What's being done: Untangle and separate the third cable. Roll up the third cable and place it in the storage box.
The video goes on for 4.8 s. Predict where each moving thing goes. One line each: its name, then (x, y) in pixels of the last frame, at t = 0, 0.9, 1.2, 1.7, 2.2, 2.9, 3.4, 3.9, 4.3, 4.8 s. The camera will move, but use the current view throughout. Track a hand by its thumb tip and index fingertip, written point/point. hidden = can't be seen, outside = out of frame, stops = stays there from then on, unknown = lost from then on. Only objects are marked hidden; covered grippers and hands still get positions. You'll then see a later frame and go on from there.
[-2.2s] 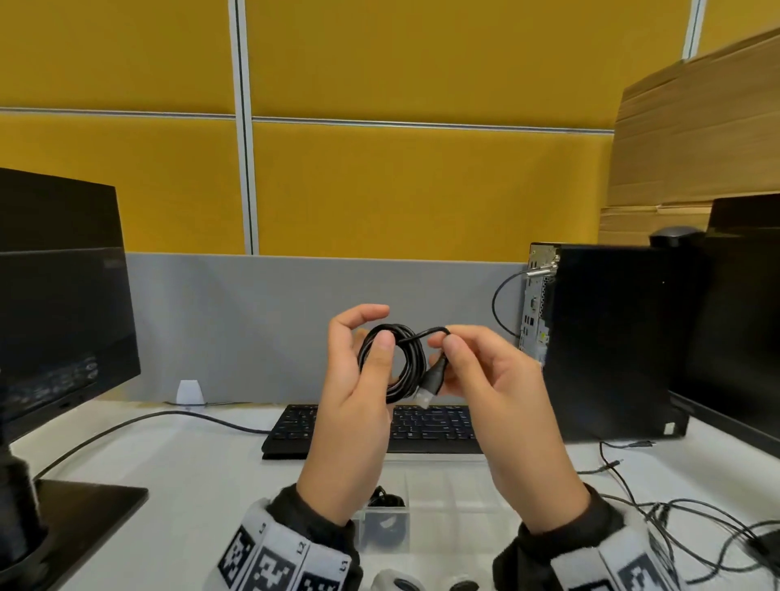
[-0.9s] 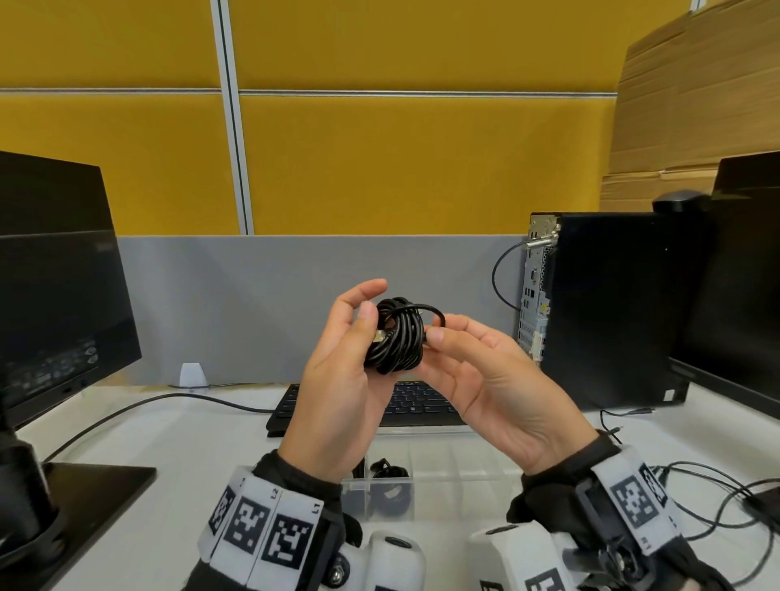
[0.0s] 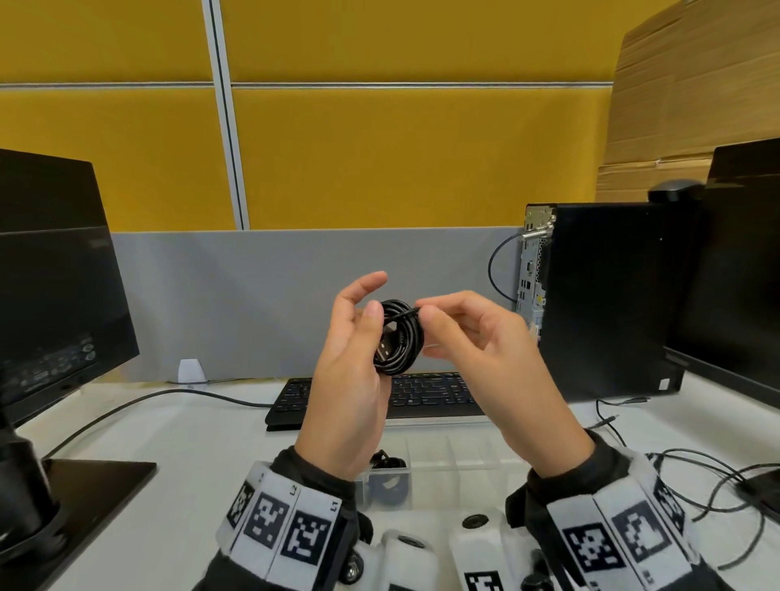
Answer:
black USB cable: (399, 338) (414, 346) (409, 339) (385, 334) (375, 332) (430, 373) (431, 464) (436, 479) (442, 475) (434, 478)
left hand: (378, 301)/(395, 276) (400, 324)/(409, 295) (405, 322)/(427, 311) (374, 309)/(394, 294) (402, 329)/(407, 332) (446, 384)/(464, 366) (425, 471)/(432, 459) (428, 471)/(429, 480) (439, 478)/(428, 481) (443, 486)/(438, 478)
right hand: (415, 314)/(408, 306) (412, 344)/(413, 319) (409, 329)/(431, 337) (403, 344)/(423, 379) (393, 369)/(421, 392) (430, 356)/(421, 353) (419, 451)/(431, 445) (433, 453)/(429, 457) (515, 393)/(505, 394) (666, 532)/(659, 507)

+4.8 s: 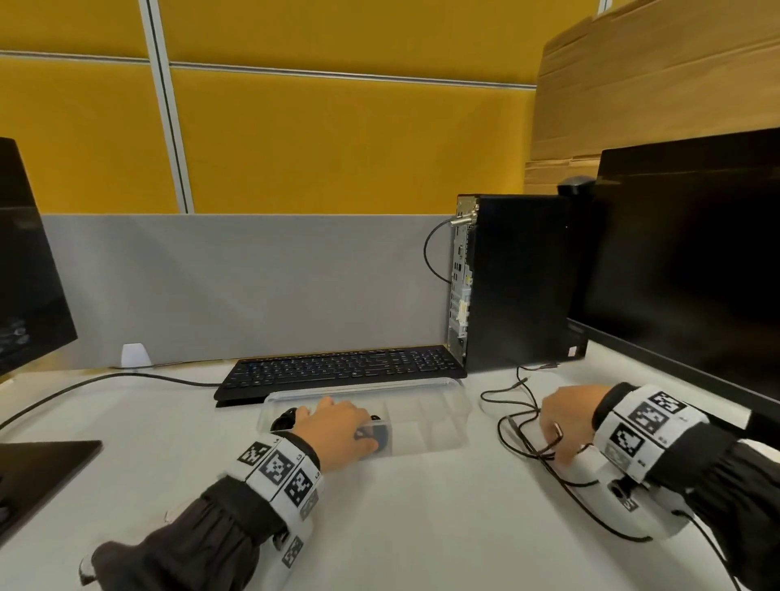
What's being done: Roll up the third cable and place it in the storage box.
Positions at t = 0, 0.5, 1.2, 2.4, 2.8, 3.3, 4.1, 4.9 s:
black USB cable: (546, 445) (472, 327) (386, 329) (338, 314) (338, 265) (322, 243) (330, 322) (303, 323)
left hand: (375, 437)/(372, 433) (448, 321)/(448, 350) (332, 274)/(342, 273) (303, 273)/(326, 306) (304, 250)/(301, 283) (238, 219)/(259, 240) (320, 300)/(317, 327) (219, 257)/(217, 290)
right hand: (548, 458)/(547, 441) (476, 338)/(491, 362) (422, 342)/(442, 373) (465, 324)/(460, 304) (363, 275)/(377, 312) (381, 276)/(365, 281) (344, 314)/(343, 339) (332, 358)/(339, 374)

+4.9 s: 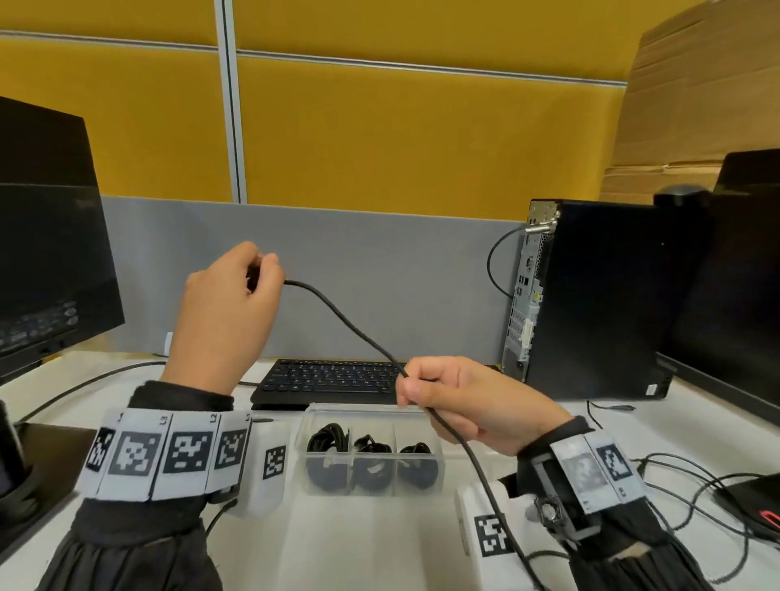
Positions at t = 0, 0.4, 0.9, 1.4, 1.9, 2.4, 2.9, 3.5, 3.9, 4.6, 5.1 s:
black USB cable: (366, 338) (425, 284) (432, 326) (373, 353) (422, 295) (475, 270) (362, 304) (459, 264) (371, 331) (469, 267) (479, 247)
left hand: (275, 251)/(269, 289) (316, 268)/(303, 306) (294, 268)/(285, 303) (255, 259)/(248, 299) (286, 255)/(282, 291) (369, 295)/(361, 326) (373, 291)/(378, 309) (364, 296)/(356, 320) (357, 300)/(355, 322) (417, 310)/(406, 326) (378, 303)/(359, 338)
right hand: (394, 382)/(402, 402) (442, 317)/(440, 331) (448, 422)/(428, 378) (399, 410)/(371, 432) (474, 336)/(479, 363) (518, 303)/(516, 263) (400, 291)/(395, 284) (543, 313)/(529, 297) (560, 250)/(524, 211) (478, 282)/(466, 287) (503, 273)/(535, 227)

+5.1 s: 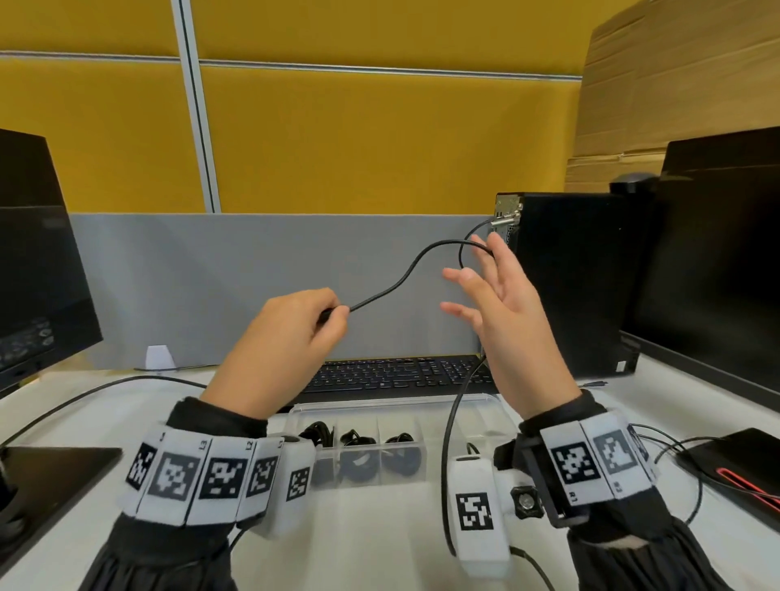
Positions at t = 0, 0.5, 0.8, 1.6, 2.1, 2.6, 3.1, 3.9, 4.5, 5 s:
black USB cable: (439, 244) (390, 293) (407, 300) (394, 351) (401, 342) (366, 351) (370, 305) (456, 328) (325, 289) (412, 319)
left hand: (347, 303)/(332, 338) (346, 279)/(342, 319) (377, 304)/(380, 341) (368, 327)/(350, 359) (273, 297)/(264, 331) (215, 271)/(210, 319) (217, 271)/(214, 320) (454, 358)/(478, 410) (315, 289)/(322, 319) (320, 308)/(315, 352)
right hand: (462, 267)/(491, 222) (406, 311)/(395, 331) (435, 280)/(447, 325) (404, 349)/(445, 375) (429, 356)/(416, 453) (399, 414)/(406, 448) (445, 312)/(425, 286) (463, 270)/(476, 310) (489, 339)/(501, 346) (500, 319)/(530, 356)

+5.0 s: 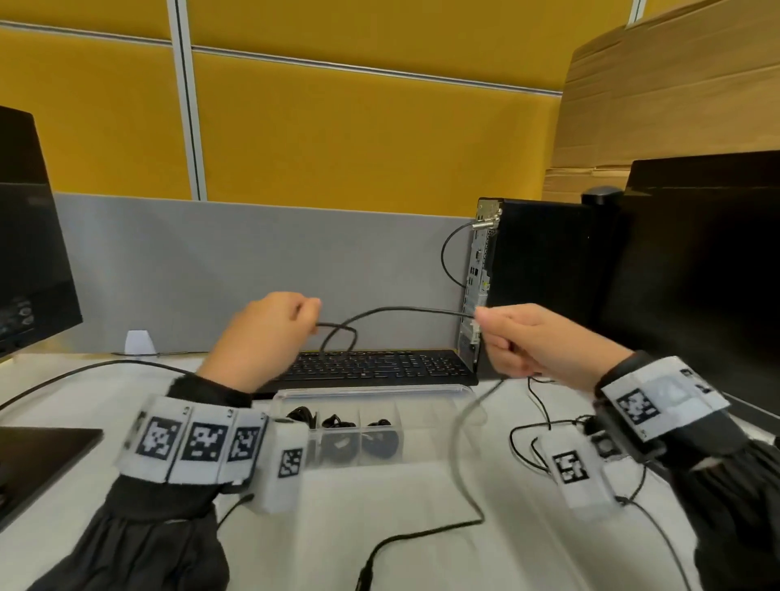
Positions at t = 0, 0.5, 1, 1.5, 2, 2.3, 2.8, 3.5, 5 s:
black USB cable: (396, 310) (387, 321) (375, 307) (312, 272) (327, 269) (351, 306) (295, 262) (329, 336) (358, 351)
clear plastic storage box: (375, 426) (375, 426) (375, 426) (360, 429) (364, 431) (368, 438) stops
left hand: (311, 296)/(305, 337) (315, 284)/(311, 325) (350, 300)/(363, 343) (305, 256)/(330, 254) (307, 240)/(351, 248) (356, 295)/(362, 325) (261, 228)/(283, 260) (346, 290)/(348, 351) (363, 296)/(381, 367)
right hand: (476, 312)/(500, 345) (545, 275)/(550, 260) (404, 287)/(392, 297) (334, 334)/(319, 338) (354, 354)/(346, 363) (377, 295)/(381, 306) (407, 303)/(400, 311) (359, 324)/(371, 347) (406, 296)/(401, 317)

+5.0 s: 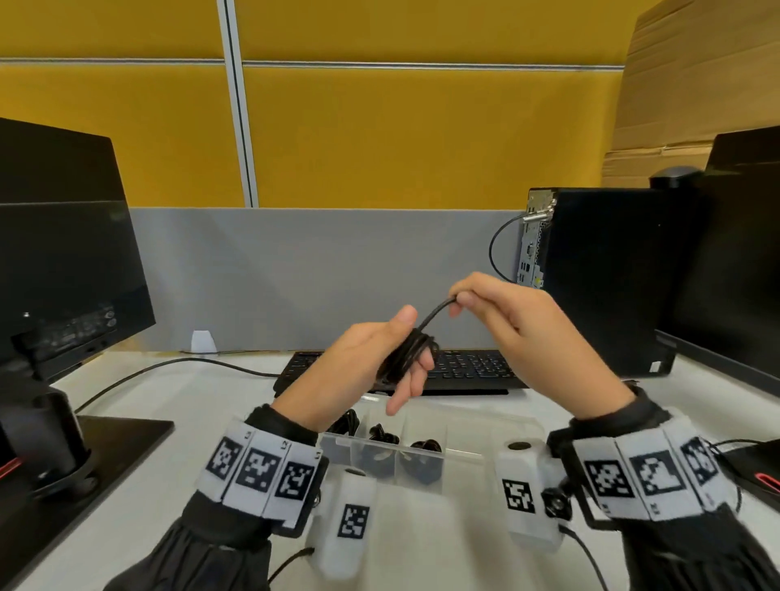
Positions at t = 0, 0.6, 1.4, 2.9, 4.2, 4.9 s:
black USB cable: (407, 353) (376, 313) (402, 314) (394, 302) (440, 311) (419, 310)
left hand: (411, 297)/(432, 369) (356, 265)/(369, 319) (394, 281)/(398, 311) (383, 274)/(385, 281) (430, 284)/(442, 306) (407, 283)/(419, 299)
right hand: (457, 296)/(451, 317) (397, 316)/(396, 315) (444, 304)/(431, 326) (448, 265)/(445, 264) (456, 277)/(438, 270) (431, 282)/(423, 291)

